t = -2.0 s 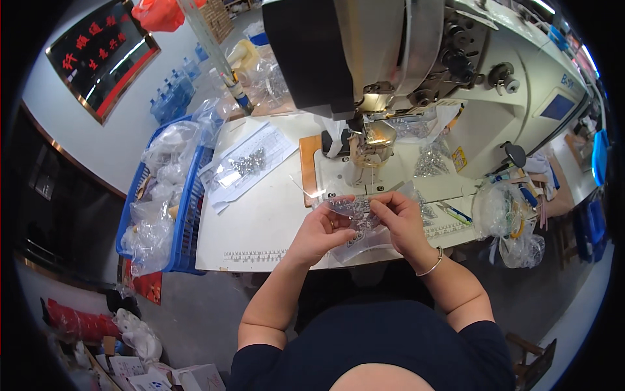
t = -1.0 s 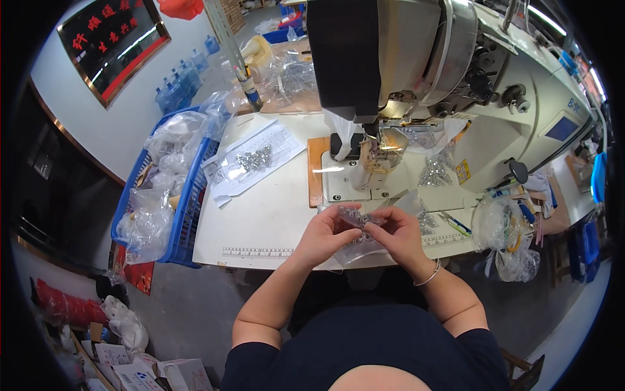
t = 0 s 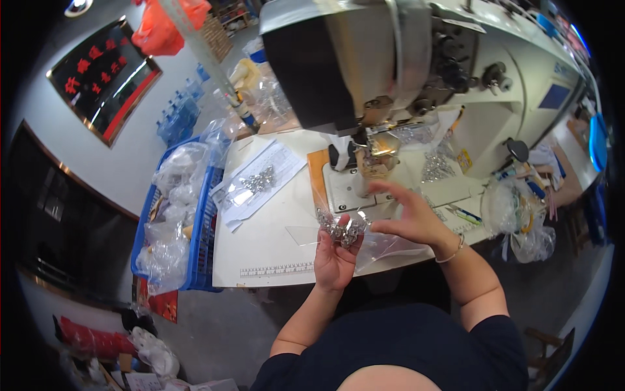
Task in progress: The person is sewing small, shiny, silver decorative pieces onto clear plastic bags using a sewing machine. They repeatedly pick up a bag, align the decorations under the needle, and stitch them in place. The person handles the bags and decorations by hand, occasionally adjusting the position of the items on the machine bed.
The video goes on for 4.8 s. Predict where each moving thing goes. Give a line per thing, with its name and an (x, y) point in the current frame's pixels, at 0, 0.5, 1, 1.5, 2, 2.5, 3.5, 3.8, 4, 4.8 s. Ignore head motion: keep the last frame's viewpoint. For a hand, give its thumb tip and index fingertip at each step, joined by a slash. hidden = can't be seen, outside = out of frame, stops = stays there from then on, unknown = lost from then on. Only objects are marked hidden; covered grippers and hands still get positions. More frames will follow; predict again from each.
clear plastic strap with silver rhinestone ornament: (345, 228) (348, 232) (350, 230) (352, 231) (367, 241) (371, 240) (369, 244) (368, 243) (363, 246) (356, 241)
left hand: (317, 233)/(330, 215) (343, 240)/(339, 224) (349, 244)/(337, 223) (351, 238)/(341, 218) (366, 248)/(363, 225) (361, 243)/(370, 221) (338, 231)/(370, 222) (360, 242)/(369, 225) (367, 244)/(367, 226) (350, 243)/(353, 229)
right hand: (374, 224)/(374, 186) (377, 236)/(379, 216) (383, 230)/(383, 213) (387, 231)/(389, 223) (370, 224)/(367, 204) (374, 224)/(377, 217) (374, 227)/(376, 216) (372, 227)/(375, 218) (371, 228)/(373, 214) (376, 223)/(376, 213)

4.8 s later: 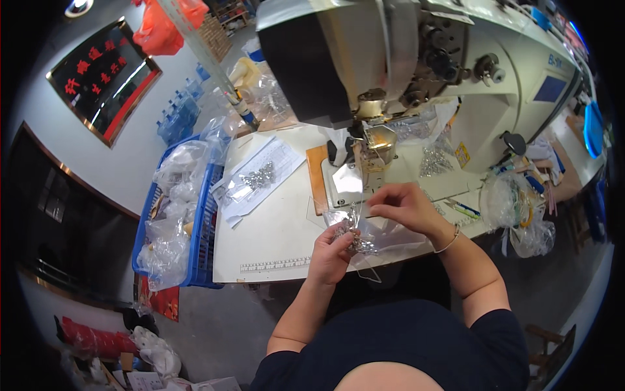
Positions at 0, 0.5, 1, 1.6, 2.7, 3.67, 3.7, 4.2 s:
clear plastic strap with silver rhinestone ornament: (353, 235) (362, 262) (373, 238) (373, 206) (367, 150) stops
left hand: (348, 236)/(350, 223) (355, 256)/(369, 247) (372, 232)/(377, 220) (358, 213)/(359, 177) (350, 145)/(352, 135) (350, 143)/(353, 129) stops
right hand: (373, 216)/(372, 206) (379, 244)/(377, 231) (383, 215)/(386, 208) (386, 187)/(391, 185) (376, 134)/(377, 128) (376, 133)/(379, 130) (376, 132)/(378, 131) (375, 138)/(377, 135)

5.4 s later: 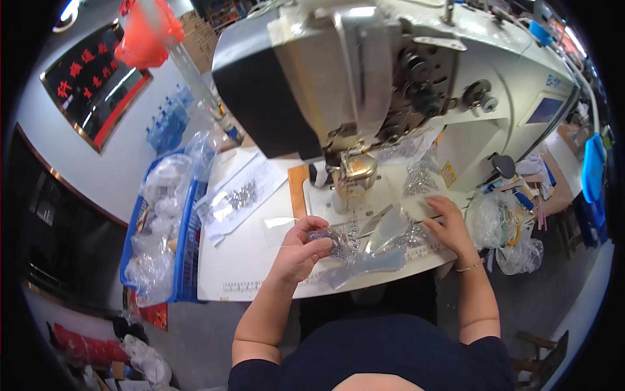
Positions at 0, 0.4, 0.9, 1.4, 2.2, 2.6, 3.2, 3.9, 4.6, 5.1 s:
clear plastic strap with silver rhinestone ornament: (337, 242) (341, 254) (337, 258) (332, 248) (344, 268) (342, 267) (344, 265) (310, 251) stops
green and blue thread snips: (436, 219) (403, 233) (354, 254) (427, 232) (360, 257) (356, 259) (354, 258) (367, 267) (317, 264) (335, 252)
left hand: (328, 242)/(325, 225) (332, 258)/(328, 238) (332, 262)/(327, 241) (333, 274)/(343, 264) (344, 286)/(350, 276) (344, 286)/(351, 275) (345, 284)/(352, 275) (292, 256)/(298, 240) (299, 265)/(301, 251) (294, 251)/(299, 236)
right hand: (427, 223)/(429, 203) (415, 224)/(410, 217) (359, 260)/(357, 250) (422, 240)/(424, 218) (369, 266)/(363, 256) (368, 265)/(362, 256) (365, 266)/(360, 256) (373, 263)/(379, 246) (329, 269)/(323, 256) (330, 283)/(318, 263)

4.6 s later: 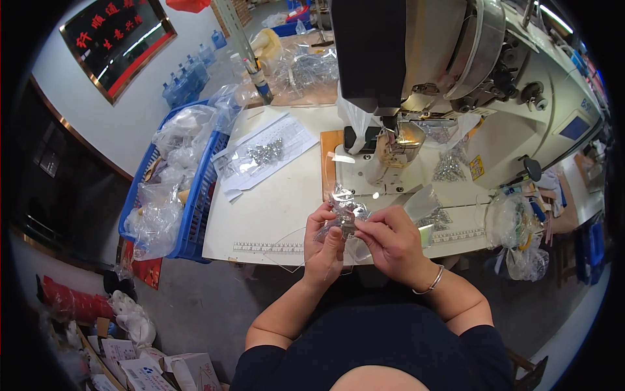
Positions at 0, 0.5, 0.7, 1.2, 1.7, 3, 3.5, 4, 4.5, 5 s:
clear plastic strap with silver rhinestone ornament: (345, 215) (342, 215) (354, 220) (359, 214) (363, 210) (364, 211) (360, 212) (260, 213) (268, 148) (273, 146)
green and blue thread snips: (361, 227) (382, 216) (390, 212) (388, 223) (384, 216) (382, 215) (376, 218) (470, 217) (468, 216) (462, 218)
left hand: (333, 228)/(334, 215) (327, 213)/(332, 199) (349, 228)/(350, 210) (354, 225)/(356, 212) (364, 220)/(360, 205) (364, 222)/(360, 207) (362, 224)/(359, 209) (264, 198)/(261, 199) (288, 159)/(267, 136) (275, 164)/(268, 144)
right hand: (362, 238)/(361, 222) (360, 253)/(355, 228) (367, 218)/(369, 215) (380, 201)/(370, 207) (387, 230)/(385, 215) (385, 227)/(384, 220) (383, 227)/(383, 219) (466, 214)/(468, 208) (466, 212)/(468, 208) (461, 217)/(462, 213)

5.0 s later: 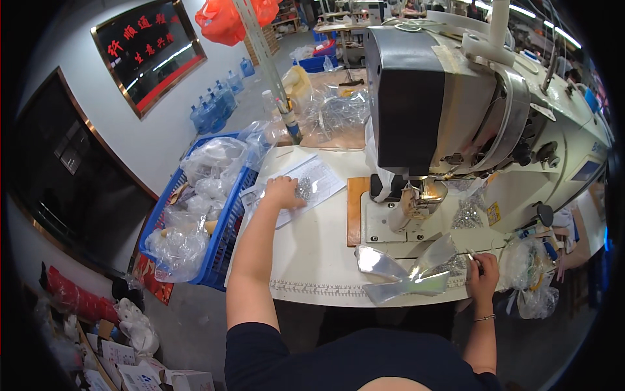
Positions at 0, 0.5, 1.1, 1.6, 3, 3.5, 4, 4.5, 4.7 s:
stack of clear plastic straps: (407, 279) (407, 279) (407, 279) (407, 279) (407, 279) (427, 279) (418, 277) (414, 276) (408, 282)
silver rhinestone ornament: (468, 214) (468, 214) (469, 214) (462, 247) (448, 277) (442, 290) (454, 301) (474, 256) (476, 255)
left hand: (302, 205)/(296, 185) (306, 209)/(298, 183) (404, 289)/(408, 268) (429, 265)/(435, 240) (401, 288)/(406, 275) (400, 276)/(405, 271) (393, 296)/(397, 267) (386, 299)/(391, 264) (387, 274)/(397, 250)
right hand: (476, 262)/(478, 258) (475, 263)/(477, 258) (475, 222)/(479, 214) (469, 246)/(466, 235) (447, 284)/(443, 253) (442, 299)/(436, 271) (458, 301)/(454, 293) (483, 252)/(479, 249) (491, 256)/(489, 251)

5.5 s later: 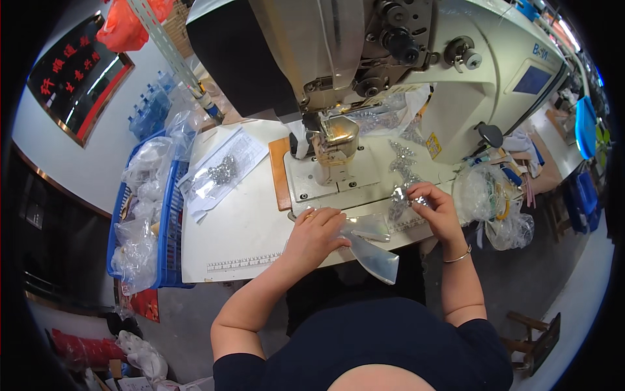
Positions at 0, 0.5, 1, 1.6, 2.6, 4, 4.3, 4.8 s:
silver rhinestone ornament: (405, 200) (389, 188) (340, 213) (337, 223) (339, 227) (340, 202) stops
single clear plastic strap: hidden (353, 258) (339, 207) (338, 216) (340, 220) (346, 210) (341, 200) (339, 203)
left hand: (349, 242)/(344, 218) (314, 242)/(320, 233) (331, 212)/(331, 210) (331, 212)/(327, 214) (330, 219)/(327, 219) (322, 244)/(323, 197) (342, 214)/(339, 196) (337, 213)/(338, 204)
right hand: (414, 207)/(412, 198) (400, 191)/(401, 178) (354, 206)/(347, 199) (351, 209)/(344, 204) (358, 214)/(346, 211) (355, 204)/(354, 184) (353, 200)/(355, 181) (350, 205)/(352, 187)

